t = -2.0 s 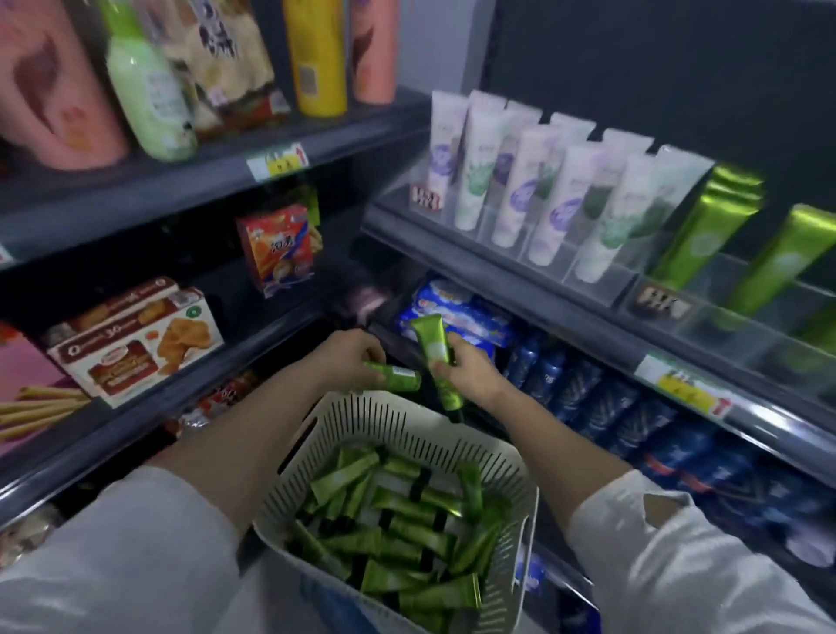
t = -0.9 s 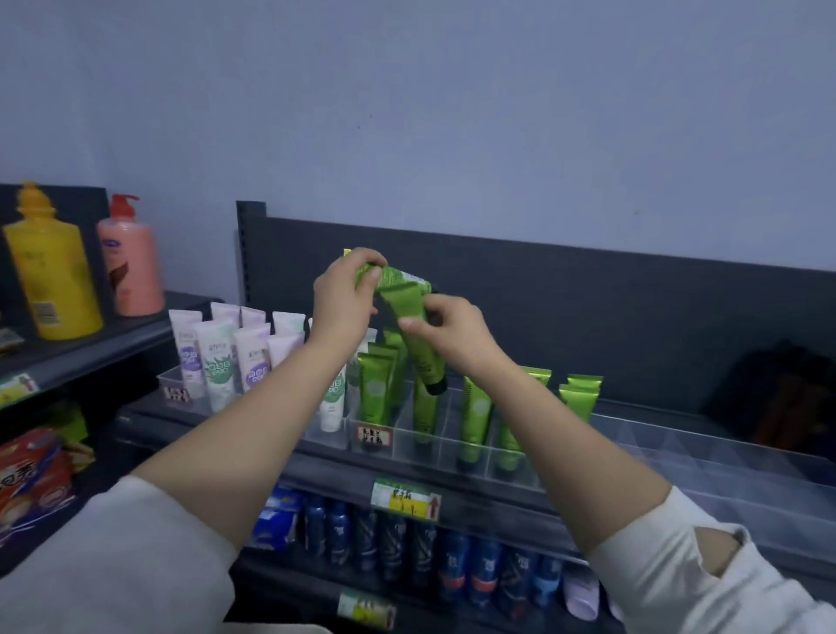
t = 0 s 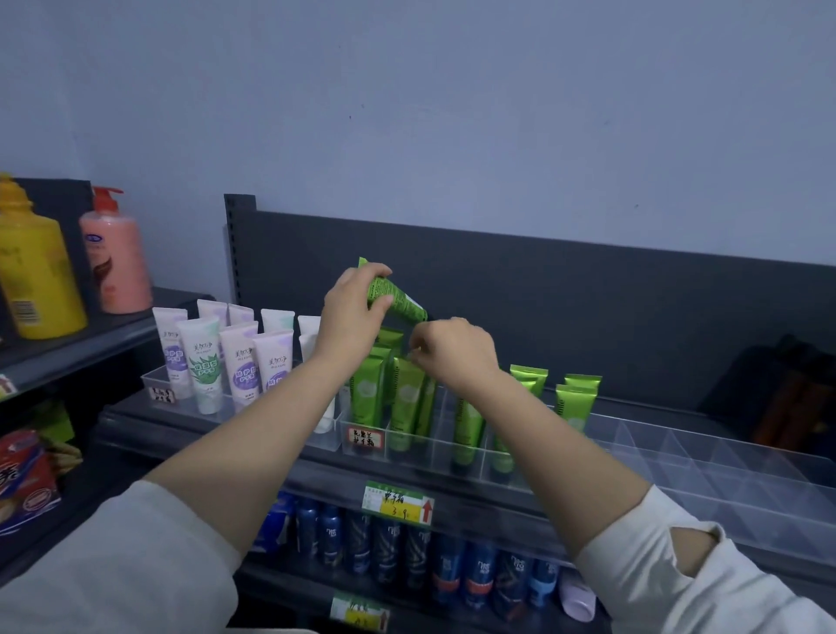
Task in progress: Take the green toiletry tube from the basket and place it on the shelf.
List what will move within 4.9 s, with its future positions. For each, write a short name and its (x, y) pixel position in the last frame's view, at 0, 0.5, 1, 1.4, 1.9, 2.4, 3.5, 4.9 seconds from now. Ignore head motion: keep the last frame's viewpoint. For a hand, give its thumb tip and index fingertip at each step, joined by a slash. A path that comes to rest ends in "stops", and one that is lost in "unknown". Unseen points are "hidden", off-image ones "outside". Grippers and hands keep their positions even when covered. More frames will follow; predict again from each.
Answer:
green tube with black cap: (395, 297) (431, 303) (444, 334) (431, 359) stops
left hand: (386, 293)/(388, 269) (438, 284)/(420, 268) (417, 316)/(419, 321) (419, 333)/(423, 339) (395, 320)/(398, 318) (162, 440)/(164, 435) outside outside
right hand: (416, 344)/(413, 342) (420, 321)/(426, 304) (435, 341)/(445, 331) (438, 360)/(438, 358) (414, 320)/(407, 319) (188, 456)/(192, 444) outside outside

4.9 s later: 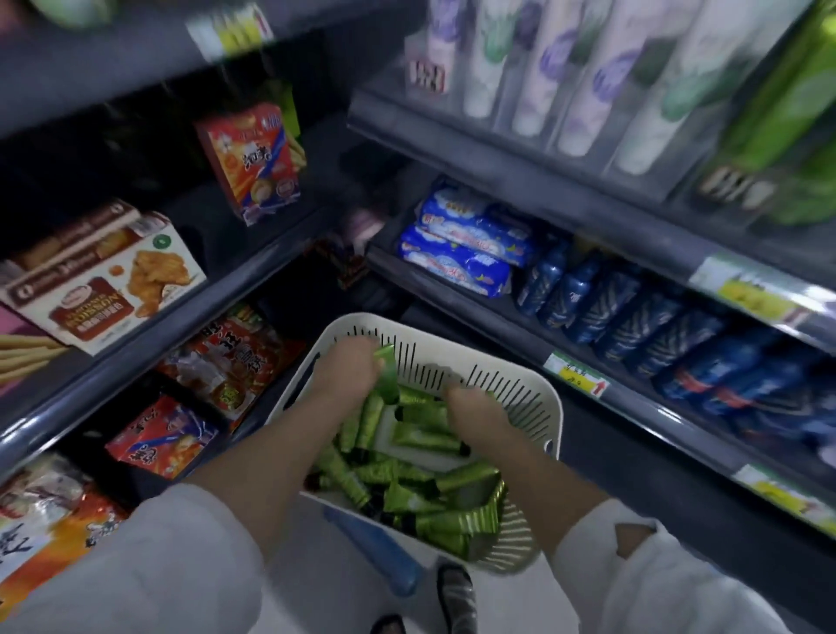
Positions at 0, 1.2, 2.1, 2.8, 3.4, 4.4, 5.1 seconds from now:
green tube with black cap: (385, 373) hidden outside outside stops
green tube with black cap: hidden hidden hidden hidden hidden (405, 427) (419, 401)

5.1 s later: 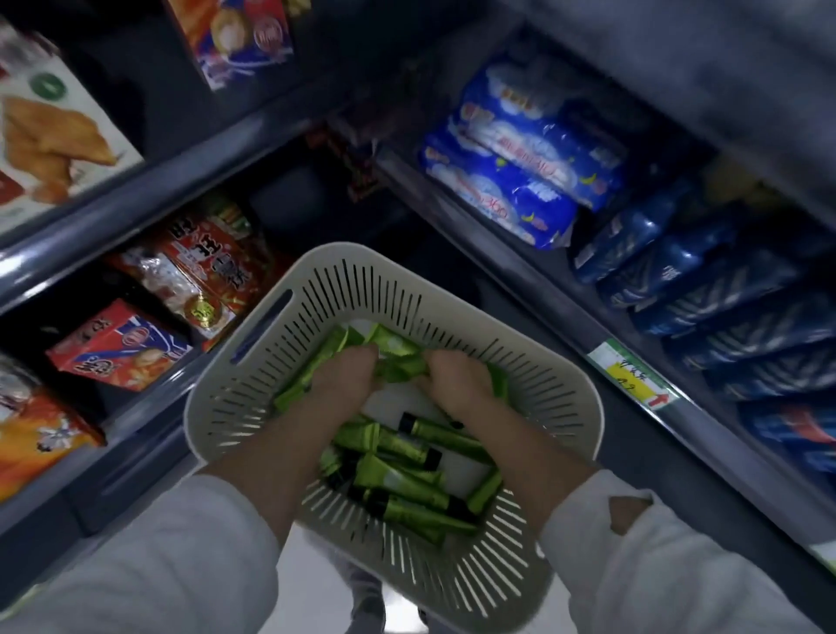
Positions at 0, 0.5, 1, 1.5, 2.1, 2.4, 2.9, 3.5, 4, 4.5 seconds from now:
green tube with black cap: (381, 369) (457, 290) (734, 245) outside hidden hidden hidden hidden hidden hidden
green tube with black cap: (415, 367) (518, 329) outside hidden hidden hidden hidden hidden hidden hidden
left hand: (380, 373)/(370, 360) (469, 242)/(454, 200) (714, 173)/(694, 131) outside unknown
right hand: (418, 368)/(422, 377) (516, 265)/(534, 266) outside unknown

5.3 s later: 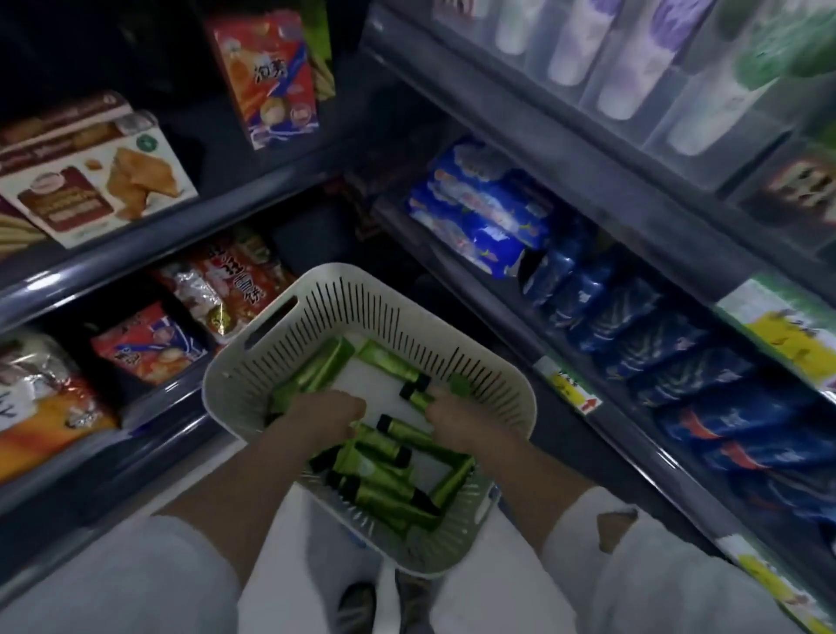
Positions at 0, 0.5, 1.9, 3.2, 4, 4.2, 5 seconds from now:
green tube with black cap: (379, 443) (385, 450) (392, 403) hidden hidden hidden hidden
green tube with black cap: (421, 441) (405, 433) (406, 376) hidden hidden hidden hidden
left hand: (355, 423)/(358, 412) (357, 423)/(360, 424) (381, 421)/(392, 396) unknown
right hand: (437, 425)/(438, 422) (422, 441)/(428, 438) (425, 373)/(414, 374) unknown

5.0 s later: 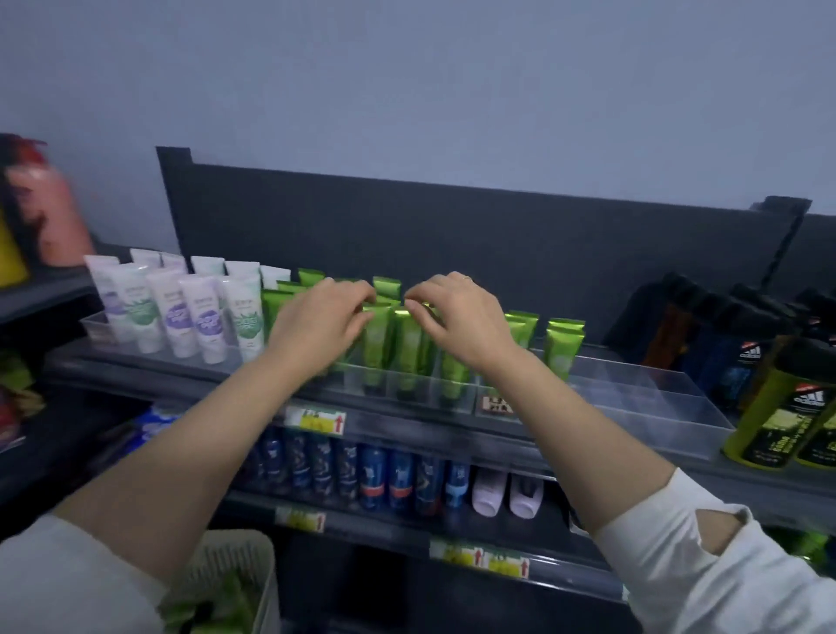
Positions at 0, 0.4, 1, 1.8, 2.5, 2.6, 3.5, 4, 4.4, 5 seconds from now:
green tube with black cap: hidden hidden hidden outside outside outside (477, 406) (621, 349) (622, 347) (600, 378)
green tube with black cap: hidden hidden hidden hidden (149, 620) (153, 596) (522, 385) (647, 325) (631, 346) (626, 360)
left hand: (376, 306)/(374, 293) (140, 448)/(142, 449) outside outside (97, 621)/(109, 621) (97, 595)/(104, 603) (478, 341)/(478, 350) (629, 286)/(621, 295) (622, 287)/(619, 301) (612, 306)/(603, 307)
right hand: (407, 299)/(407, 298) (168, 462)/(180, 461) (173, 633)/(178, 629) outside (160, 582)/(160, 588) (169, 552)/(174, 559) (549, 341)/(546, 359) (654, 298)/(644, 309) (624, 324)/(621, 342) (617, 295)/(620, 319)

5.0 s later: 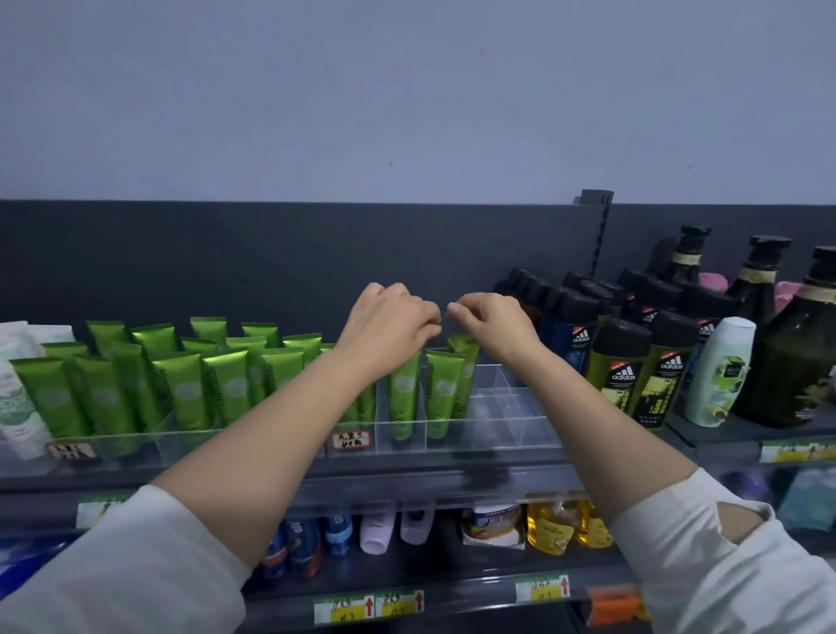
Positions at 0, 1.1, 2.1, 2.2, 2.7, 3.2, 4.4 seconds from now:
green tube with black cap: outside outside outside outside outside outside (387, 370)
green tube with black cap: hidden hidden outside outside outside outside (444, 429)
left hand: (441, 316)/(437, 317) outside outside outside outside outside (407, 374)/(421, 330)
right hand: (449, 303)/(459, 326) outside outside outside outside outside (467, 355)/(467, 385)

